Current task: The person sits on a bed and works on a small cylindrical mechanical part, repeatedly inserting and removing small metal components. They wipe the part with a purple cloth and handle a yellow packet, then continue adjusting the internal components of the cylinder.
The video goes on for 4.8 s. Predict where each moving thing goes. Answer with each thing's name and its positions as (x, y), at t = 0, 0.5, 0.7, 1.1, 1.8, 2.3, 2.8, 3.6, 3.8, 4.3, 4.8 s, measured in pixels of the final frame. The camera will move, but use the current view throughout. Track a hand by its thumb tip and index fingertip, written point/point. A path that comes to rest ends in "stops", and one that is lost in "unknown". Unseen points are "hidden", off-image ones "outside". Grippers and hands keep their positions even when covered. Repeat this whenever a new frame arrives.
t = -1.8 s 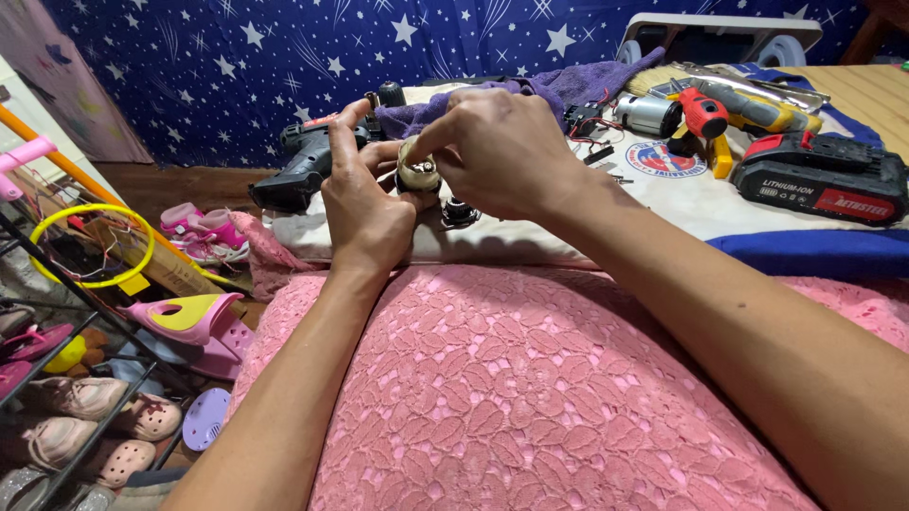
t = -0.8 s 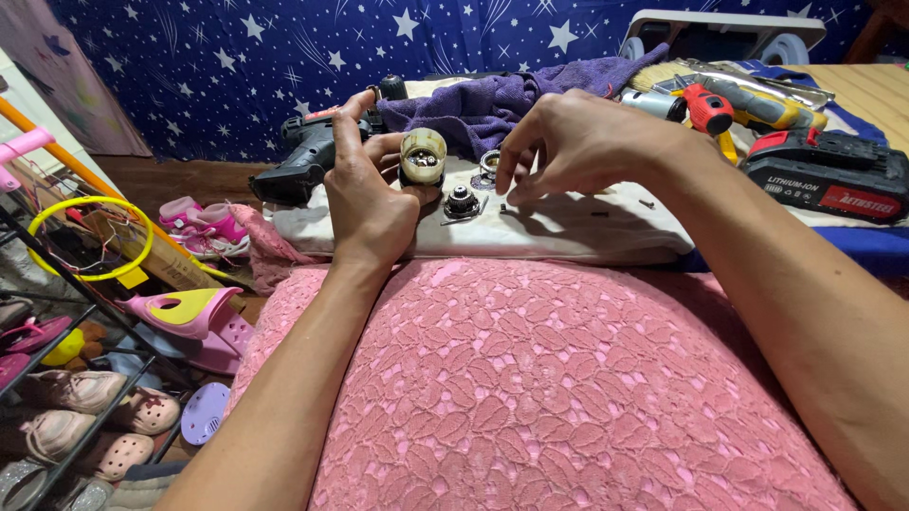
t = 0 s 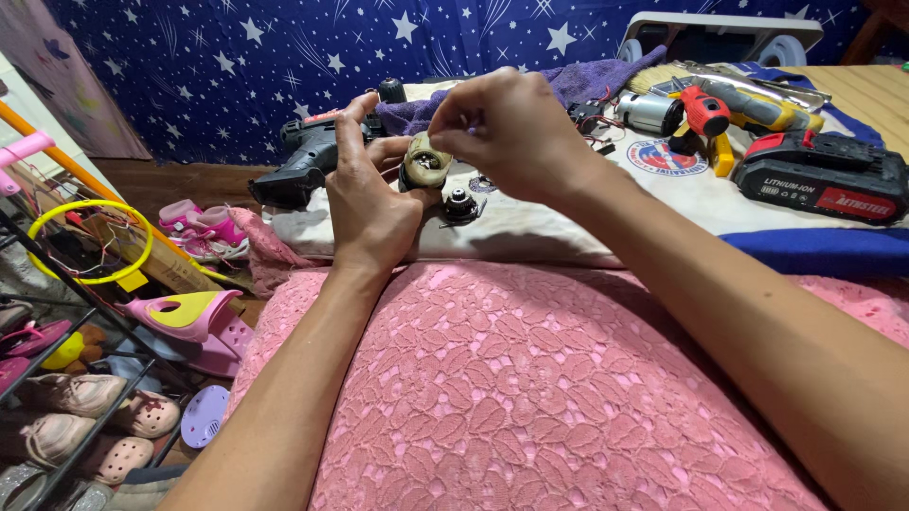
left hand: (434, 175)/(374, 93) (439, 170)/(378, 95) (442, 171)/(381, 100) (443, 178)/(385, 108) (444, 179)/(387, 108) (444, 169)/(386, 105) (438, 173)/(383, 108) (440, 177)/(381, 106) (437, 180)/(379, 104) stops
right hand: (438, 140)/(439, 132) (429, 146)/(424, 138) (432, 147)/(424, 140) (436, 145)/(438, 138) (445, 132)/(435, 134) (446, 153)/(444, 146) (433, 153)/(433, 152) (471, 140)/(424, 142) (471, 125)/(441, 130) (487, 109)/(446, 99) (515, 102)/(505, 94)

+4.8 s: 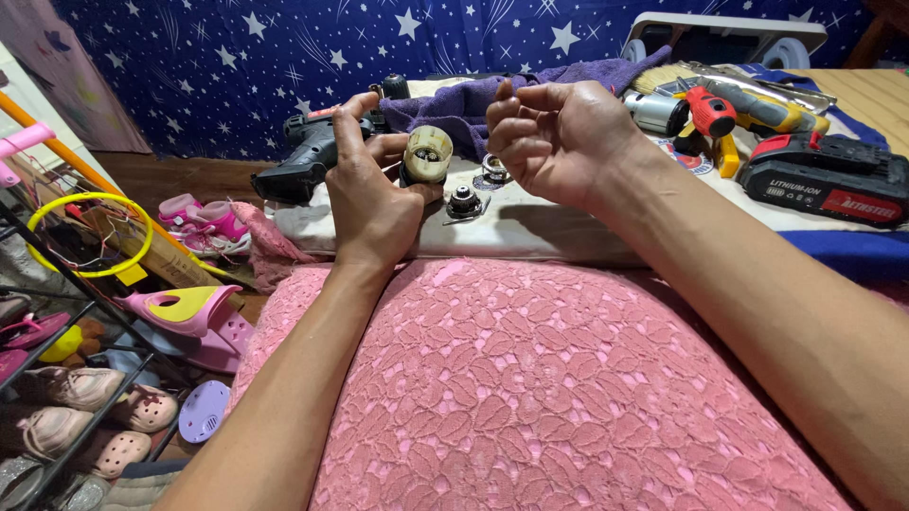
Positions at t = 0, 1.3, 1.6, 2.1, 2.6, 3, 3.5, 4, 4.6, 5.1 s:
cream and black cylindrical gearbox housing: (428, 156) (477, 109) (480, 106) (476, 103) (473, 102) (474, 100) (467, 94) (470, 101) (485, 108) (481, 105)
left hand: (440, 178)/(378, 95) (508, 137)/(420, 38) (505, 141)/(420, 36) (493, 130)/(416, 41) (495, 133)/(409, 38) (517, 135)/(411, 37) (499, 129)/(403, 34) (509, 134)/(420, 43) (503, 148)/(458, 67) (510, 144)/(456, 64)
right hand: (521, 99)/(512, 90) (472, 149)/(465, 145) (476, 146)/(471, 147) (479, 142)/(482, 152) (489, 153)/(473, 139) (489, 164)/(477, 153) (486, 161)/(473, 160) (489, 160)/(479, 161) (488, 137)/(483, 152) (487, 139)/(490, 150)

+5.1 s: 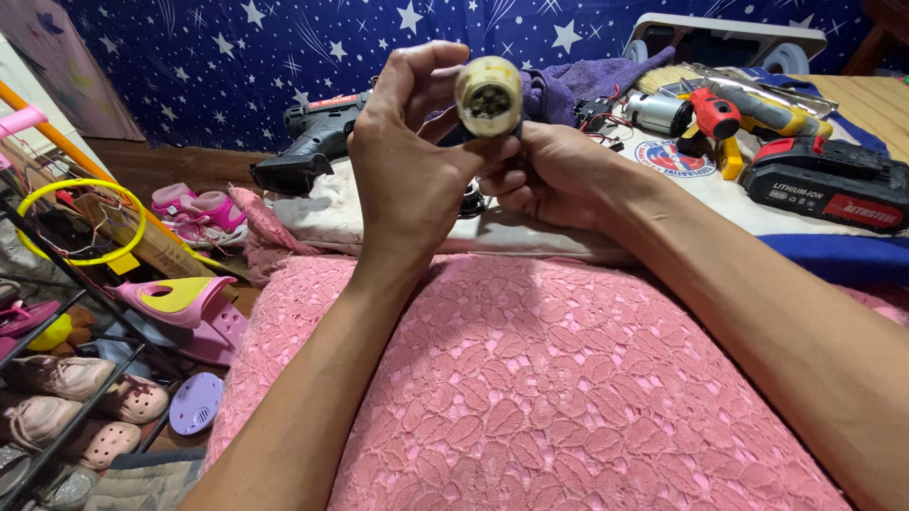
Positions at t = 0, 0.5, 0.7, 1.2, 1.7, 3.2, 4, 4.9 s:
cream and black cylindrical gearbox housing: (489, 99) (482, 97) (479, 94) (471, 95) (465, 97) stops
left hand: (518, 139)/(466, 56) (521, 134)/(469, 66) (523, 130)/(465, 60) (513, 130)/(453, 57) (510, 134)/(444, 54) (509, 136)/(441, 51) (505, 134)/(434, 49) (502, 134)/(426, 58)
right hand: (492, 134)/(495, 146) (493, 124)/(500, 143) (508, 104)/(514, 145) (502, 99)/(488, 136) (484, 135)/(486, 144) (494, 100)/(498, 140) (488, 150)/(484, 145) (498, 124)/(492, 147)

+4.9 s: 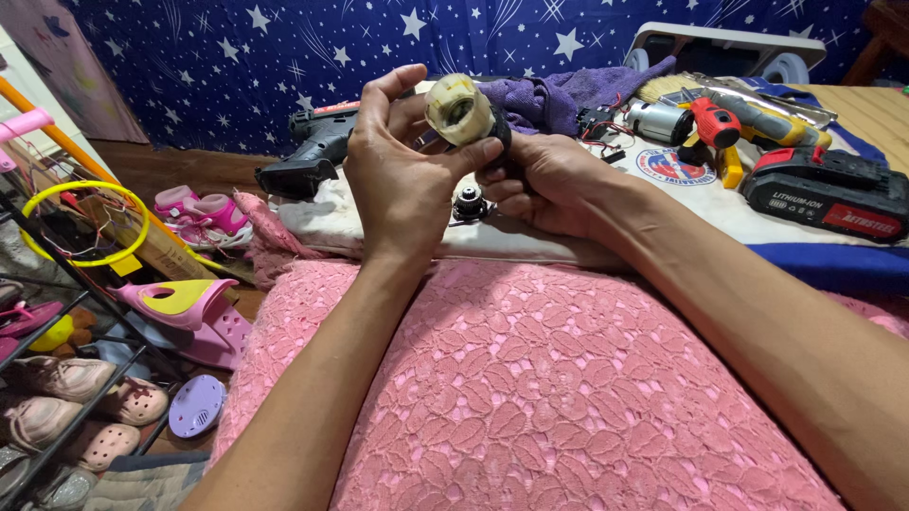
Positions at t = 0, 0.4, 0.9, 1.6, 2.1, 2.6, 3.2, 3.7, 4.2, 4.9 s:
cream and black cylindrical gearbox housing: (462, 112) (449, 110) (446, 100) (415, 142) (414, 152) (406, 148) (406, 144) stops
small round metal gear plate: (469, 194) (469, 194) (469, 194) (469, 194) (469, 194) (468, 196) (469, 192) (473, 184) (484, 166) (494, 120)
left hand: (500, 143)/(425, 69) (495, 139)/(414, 60) (492, 130)/(409, 54) (421, 162)/(391, 89) (408, 162)/(399, 105) (406, 166)/(375, 106) (375, 154)/(363, 103) (440, 166)/(452, 154) (437, 177)/(451, 169) (461, 180)/(457, 159)
right hand: (497, 132)/(491, 154) (481, 156)/(473, 158) (482, 137)/(470, 138) (498, 129)/(497, 137) (488, 194)/(475, 177) (470, 217)/(467, 187) (464, 212)/(476, 189) (472, 200)/(476, 181) (479, 180)/(483, 173) (507, 111)/(500, 129)

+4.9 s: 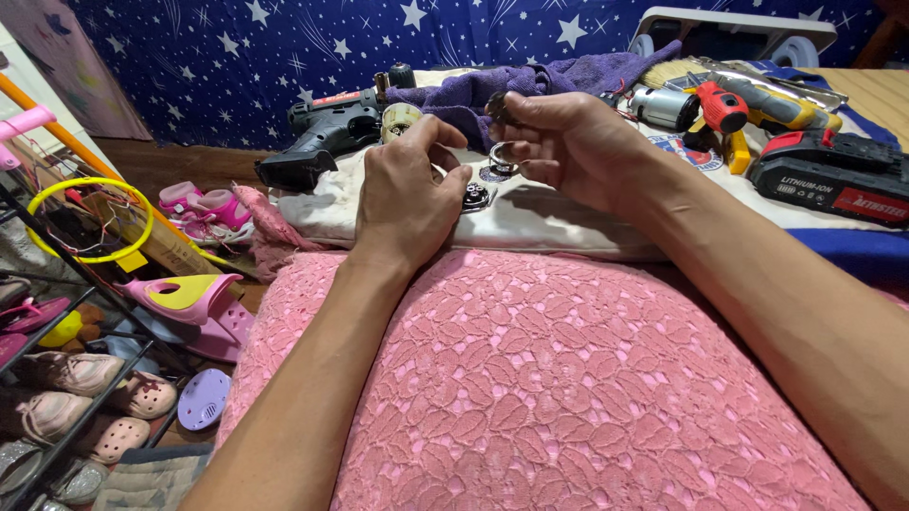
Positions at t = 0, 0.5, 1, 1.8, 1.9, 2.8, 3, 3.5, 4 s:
small round metal gear plate: (496, 105) (489, 122) (482, 126) (486, 117) (486, 121) (487, 129) (486, 127) (486, 123) (507, 104)
left hand: (462, 167)/(459, 146) (493, 137)/(470, 113) (479, 130)/(468, 125) (496, 114)/(499, 131) (495, 114)/(500, 140) (501, 133)/(480, 135) (501, 130)/(478, 134) (499, 126)/(480, 129) (513, 101)/(507, 112)
right hand: (509, 95)/(502, 114) (509, 116)/(496, 130) (483, 142)/(481, 125) (526, 106)/(524, 104) (521, 108)/(521, 104) (510, 140)/(517, 127) (505, 124)/(519, 121) (519, 103)/(542, 81) (519, 83)/(522, 93)

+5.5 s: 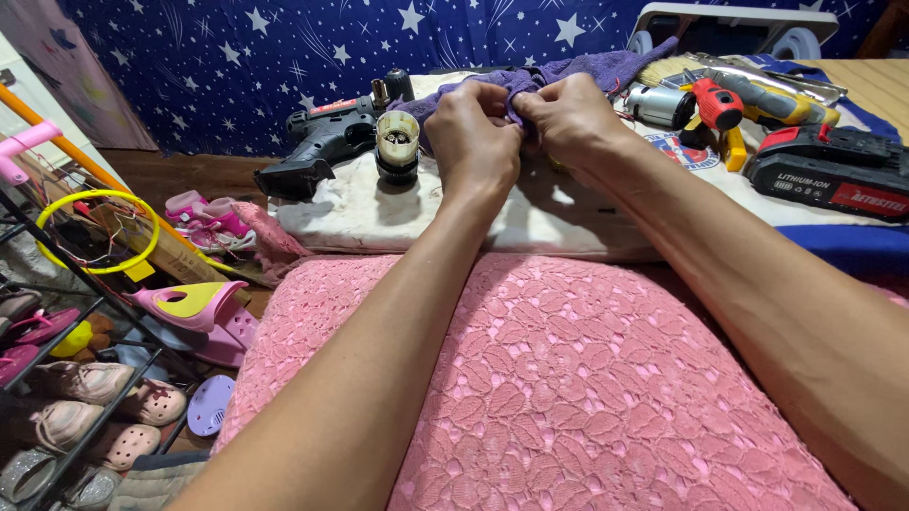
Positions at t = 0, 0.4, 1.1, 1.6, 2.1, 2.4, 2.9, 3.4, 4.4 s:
small round metal gear plate: hidden (524, 95) hidden hidden hidden hidden (516, 97) (500, 101) hidden
left hand: (513, 122)/(502, 100) (508, 102)/(495, 95) (512, 95)/(508, 93) (503, 95)/(506, 103) (516, 97)/(516, 104) (518, 101)/(516, 110) (505, 93)/(517, 99) (488, 103)/(493, 93) (508, 103)/(501, 100)
right hand: (511, 94)/(514, 124) (542, 76)/(520, 94) (531, 93)/(526, 104) (518, 97)/(514, 111) (525, 90)/(528, 116) (525, 91)/(525, 103) (534, 94)/(519, 105) (514, 91)/(504, 110) (518, 84)/(516, 97)

